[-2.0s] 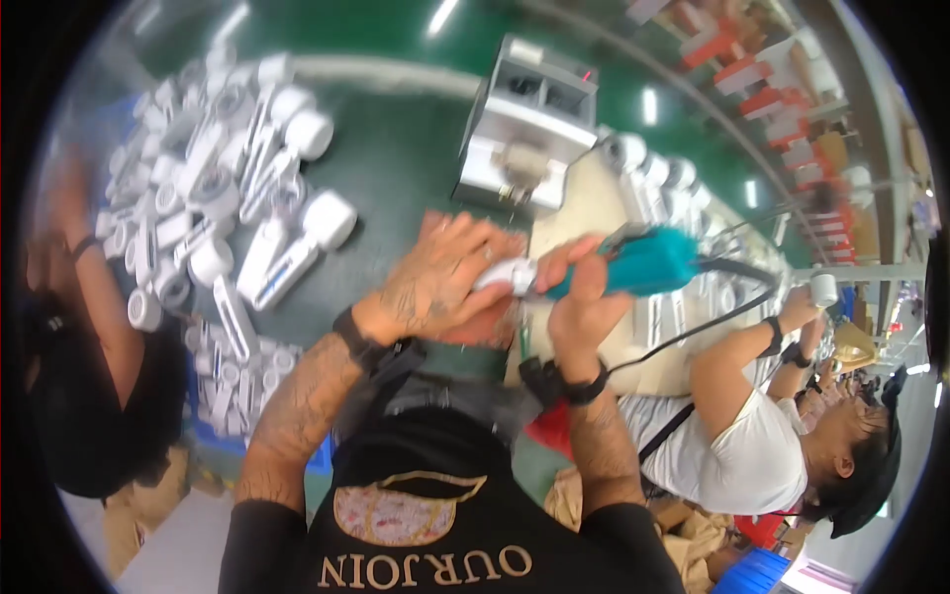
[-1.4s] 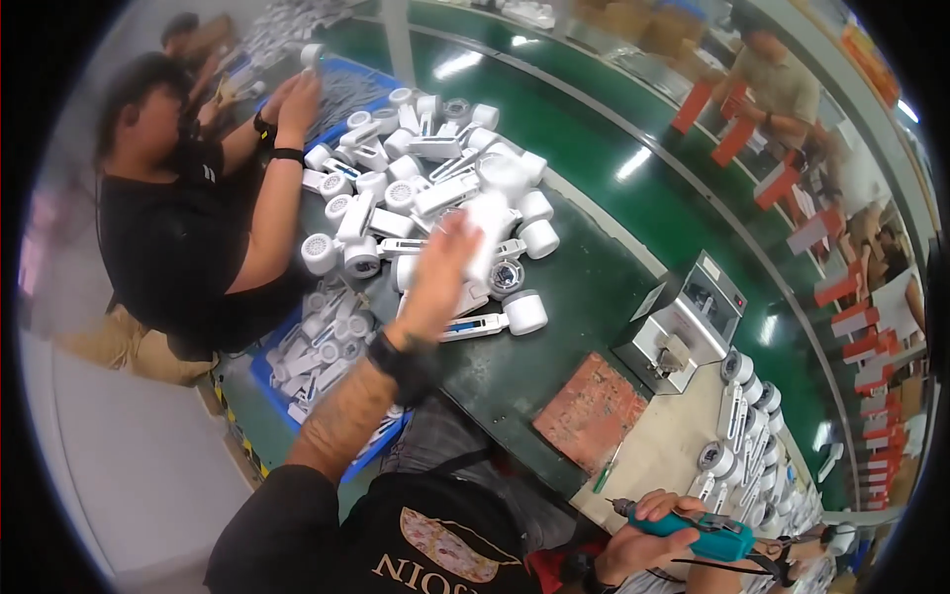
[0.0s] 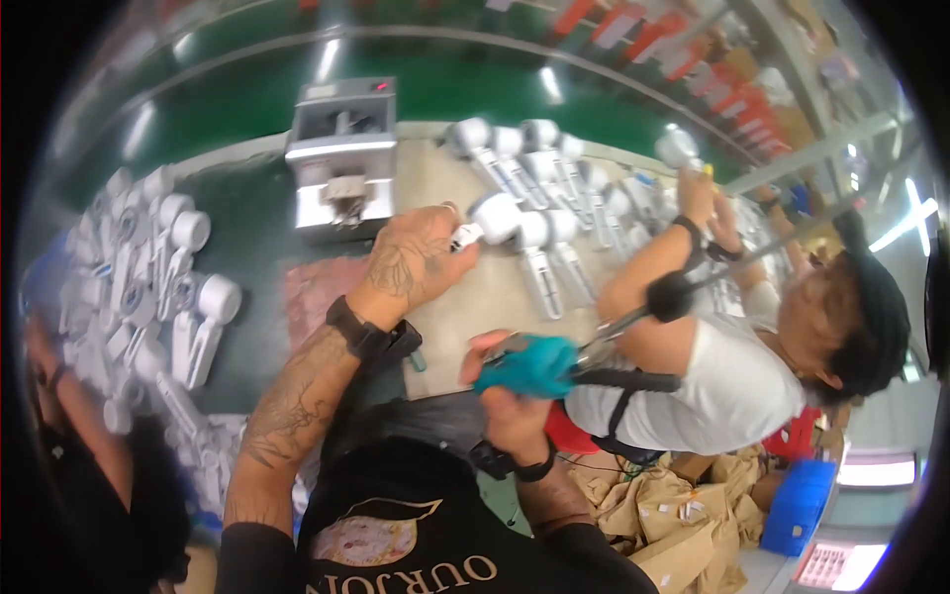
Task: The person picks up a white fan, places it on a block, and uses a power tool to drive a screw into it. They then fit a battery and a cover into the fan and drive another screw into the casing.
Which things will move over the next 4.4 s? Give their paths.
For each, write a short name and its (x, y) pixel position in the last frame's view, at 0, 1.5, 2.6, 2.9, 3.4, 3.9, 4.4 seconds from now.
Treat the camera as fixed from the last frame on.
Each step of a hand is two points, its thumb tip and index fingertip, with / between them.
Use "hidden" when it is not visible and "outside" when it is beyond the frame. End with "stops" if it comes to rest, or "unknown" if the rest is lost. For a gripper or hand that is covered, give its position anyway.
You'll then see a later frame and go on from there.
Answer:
teal electric screwdriver: (527, 367) (433, 268) (421, 200) (414, 194) (419, 221) (377, 127) (434, 222)
white handheld fan: (471, 233) (385, 315) (379, 290) (377, 285) (382, 298) (373, 292) (380, 288)
left hand: (471, 248)/(452, 232) (387, 323)/(374, 292) (379, 310)/(374, 267) (378, 305)/(374, 263) (381, 316)/(376, 269) (376, 307)/(373, 267) (370, 303)/(371, 268)
right hand: (489, 396)/(482, 340) (416, 282)/(388, 237) (384, 202)/(381, 193) (378, 196)/(379, 192) (380, 221)/(384, 227) (342, 128)/(348, 135) (392, 222)/(392, 211)

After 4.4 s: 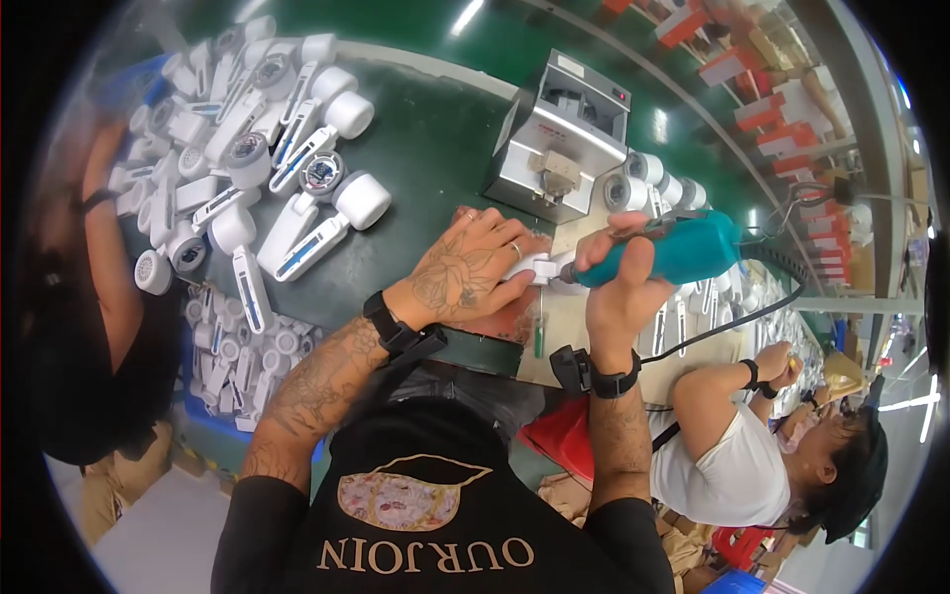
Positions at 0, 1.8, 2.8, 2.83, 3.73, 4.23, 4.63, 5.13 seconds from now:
teal electric screwdriver: (663, 252) (635, 400) (636, 334) (639, 337) (648, 144) (659, 224) (651, 241) (642, 231)
white handheld fan: (625, 202) (625, 202) (566, 280) (565, 285) (526, 280) (540, 280) stops
left hand: (524, 278)/(537, 246) (461, 166)/(455, 131) (546, 298)/(549, 273) (548, 297)/(553, 273) (532, 298)/(540, 253) (529, 298)/(534, 252) stops
right hand: (643, 238)/(614, 217) (604, 422)/(584, 364) (597, 343)/(595, 313) (607, 344)/(601, 312) (623, 126)/(598, 125) (627, 203)/(605, 192) (622, 227)/(598, 220) (613, 213)/(591, 218)

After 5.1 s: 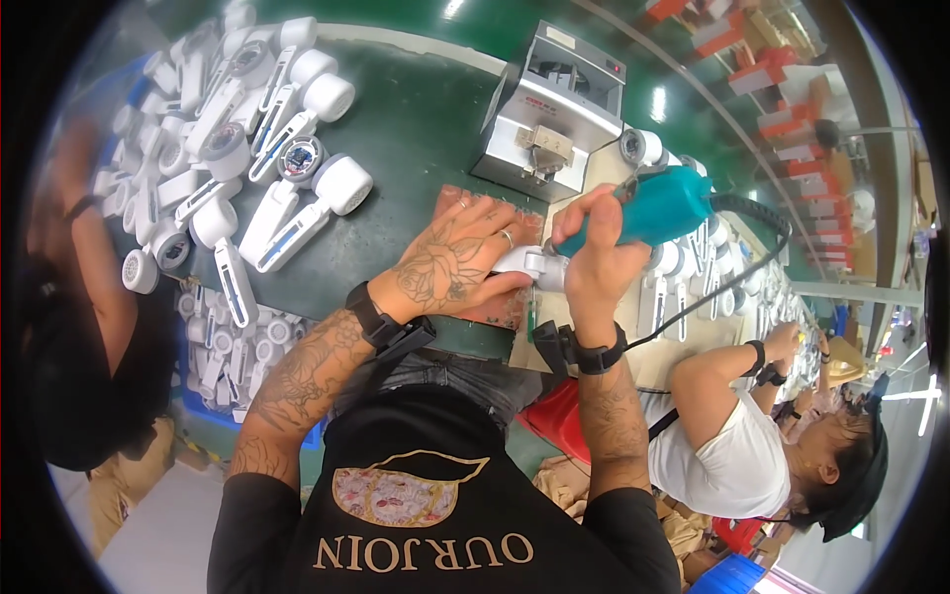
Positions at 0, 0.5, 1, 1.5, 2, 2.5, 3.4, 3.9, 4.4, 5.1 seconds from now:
teal electric screwdriver: (641, 212) (642, 128) (664, 251) (645, 256) (672, 295) (666, 379) (660, 413) (656, 324) (663, 278) (655, 278)
white handheld fan: (528, 263) (518, 264) (527, 261) (530, 263) (539, 289) (150, 114) hidden hidden hidden hidden
white handheld fan: hidden hidden hidden hidden hidden hidden (641, 256) (543, 274) (525, 279) (527, 286)
left hand: (522, 280)/(521, 231) (524, 285)/(528, 234) (519, 271)/(528, 231) (519, 272)/(528, 237) (508, 296)/(526, 265) (188, 108)/(173, 93) (645, 285)/(628, 261) (524, 287)/(540, 260) (523, 293)/(520, 258) (528, 297)/(521, 264)
right hand: (609, 192)/(586, 198) (609, 102)/(590, 108) (643, 239)/(612, 216) (613, 246)/(591, 239) (672, 287)/(638, 259) (657, 395)/(622, 343) (627, 429)/(617, 371) (634, 330)/(613, 293) (663, 285)/(616, 228) (635, 278)/(603, 224)

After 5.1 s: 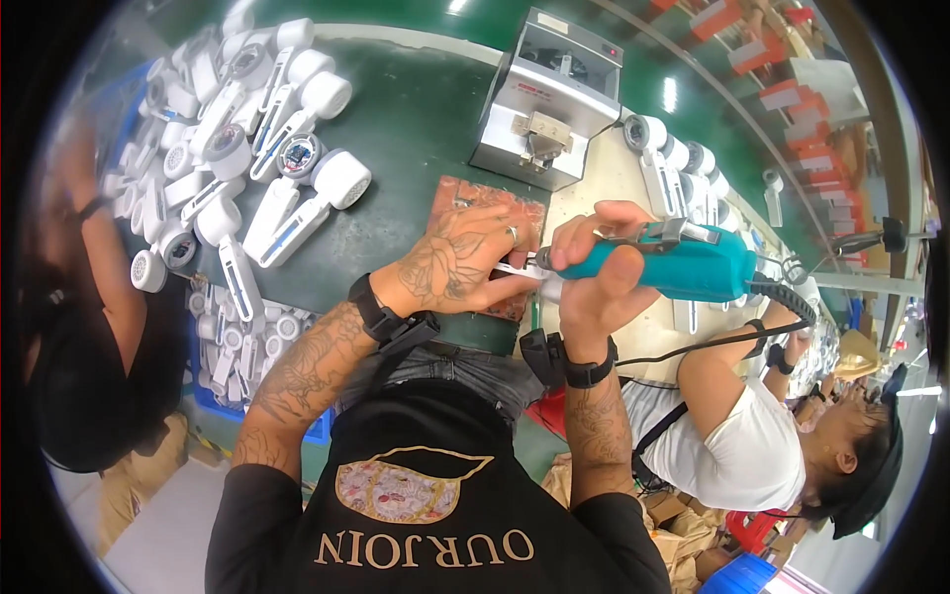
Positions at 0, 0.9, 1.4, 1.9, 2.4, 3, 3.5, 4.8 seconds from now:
teal electric screwdriver: (656, 261) (653, 262) (736, 345) (631, 213) stops
white handheld fan: (528, 275) (524, 275) (510, 259) (492, 284) (519, 273) (512, 280) (519, 290) (508, 273)
white plastic fan handle cover: hidden hidden (477, 264) (490, 333) (515, 321) (507, 326) (513, 335) (520, 316)
left hand: (529, 286)/(521, 252) (523, 285)/(515, 255) (489, 276)/(494, 247) (482, 304)/(499, 285) (512, 291)/(531, 276) (505, 304)/(522, 283) (504, 300)/(529, 290) (481, 276)/(522, 269)
right hand: (631, 260)/(601, 207) (625, 263)/(595, 207) (721, 349)/(681, 265) (596, 319)/(643, 299) (550, 431)/(613, 334) (790, 479)/(890, 394) (717, 579)/(818, 502) (501, 329)/(544, 280)

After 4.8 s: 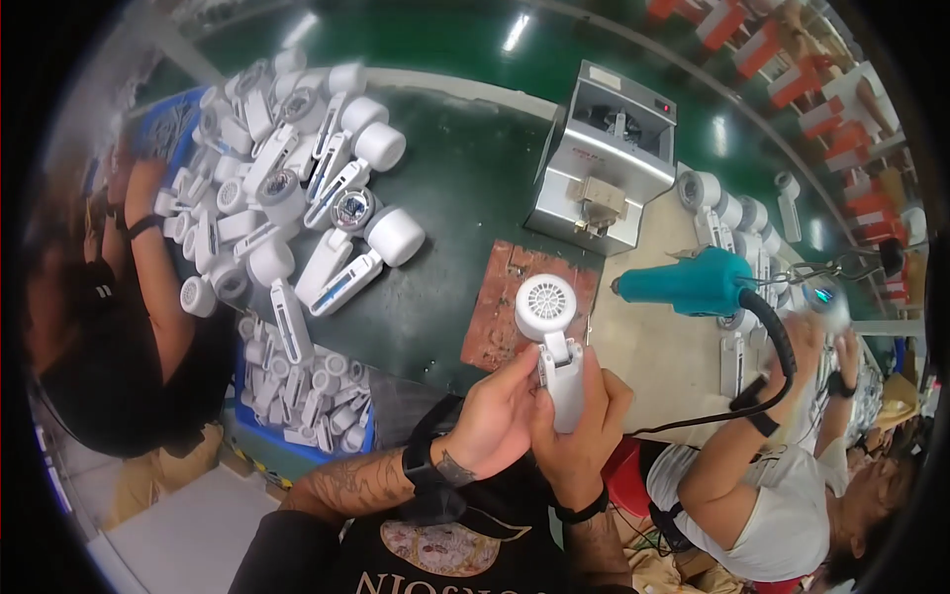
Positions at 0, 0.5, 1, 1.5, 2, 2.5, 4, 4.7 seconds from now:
white handheld fan: (555, 346) (546, 356) (534, 355) (541, 353) (549, 351) (553, 358) stops
white plastic fan handle cover: (564, 389) (607, 400) (601, 400) (591, 408) (591, 399) (602, 399) (571, 400) (565, 399)
left hand: (529, 348)/(570, 342) (553, 379)/(570, 356) (548, 375)/(562, 357) (537, 362)/(561, 347) (524, 362)/(565, 347) (554, 403)/(576, 347) (533, 364)/(574, 348) (551, 377)/(575, 350)
right hand: (544, 400)/(590, 356) (592, 419)/(632, 371) (589, 419)/(622, 371) (566, 419)/(611, 371) (563, 407)/(607, 361) (583, 411)/(624, 368) (556, 403)/(588, 363) (547, 402)/(578, 361)

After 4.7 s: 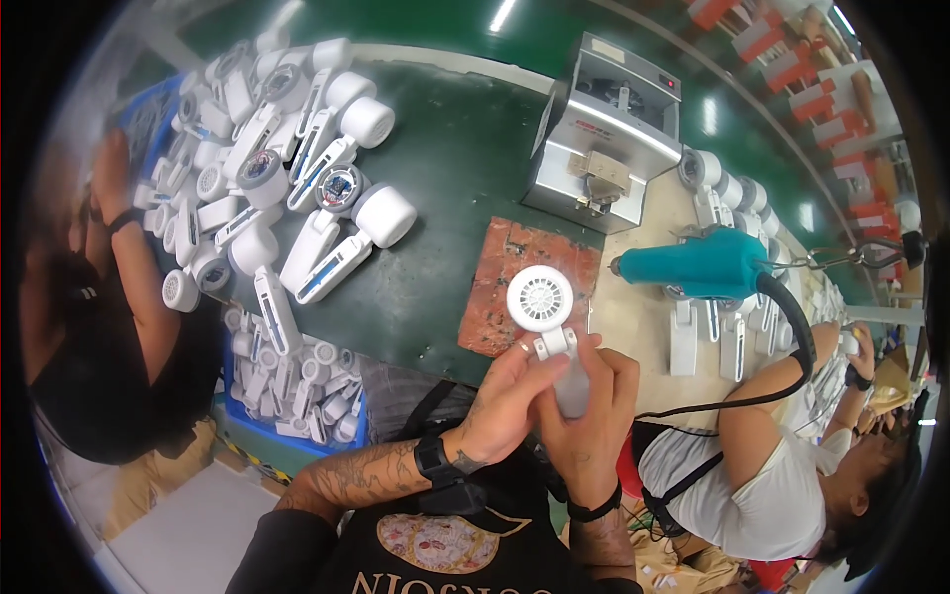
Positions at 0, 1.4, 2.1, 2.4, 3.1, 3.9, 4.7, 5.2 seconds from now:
teal electric screwdriver: (695, 263) (695, 263) (717, 359) (746, 390) (714, 337) (752, 333) (708, 194) (702, 276)
white handheld fan: (552, 342) (497, 297) (581, 314) (590, 323) (583, 324) (590, 314) (578, 300) (580, 304)
white plastic fan handle cover: (570, 380) (525, 354) hidden hidden hidden hidden hidden hidden
left hand: (554, 357)/(577, 327) (504, 306)/(523, 279) (564, 334)/(579, 292) (572, 333)/(589, 303) (573, 338)/(577, 306) (579, 331)/(584, 299) (567, 323)/(573, 271) (567, 325)/(574, 271)
right hand: (550, 384)/(583, 339) (537, 387)/(543, 372) (719, 358)/(695, 311) (759, 408)/(719, 328) (720, 370)/(667, 269) (776, 378)/(702, 287) (675, 173)/(648, 169) (687, 270)/(653, 242)

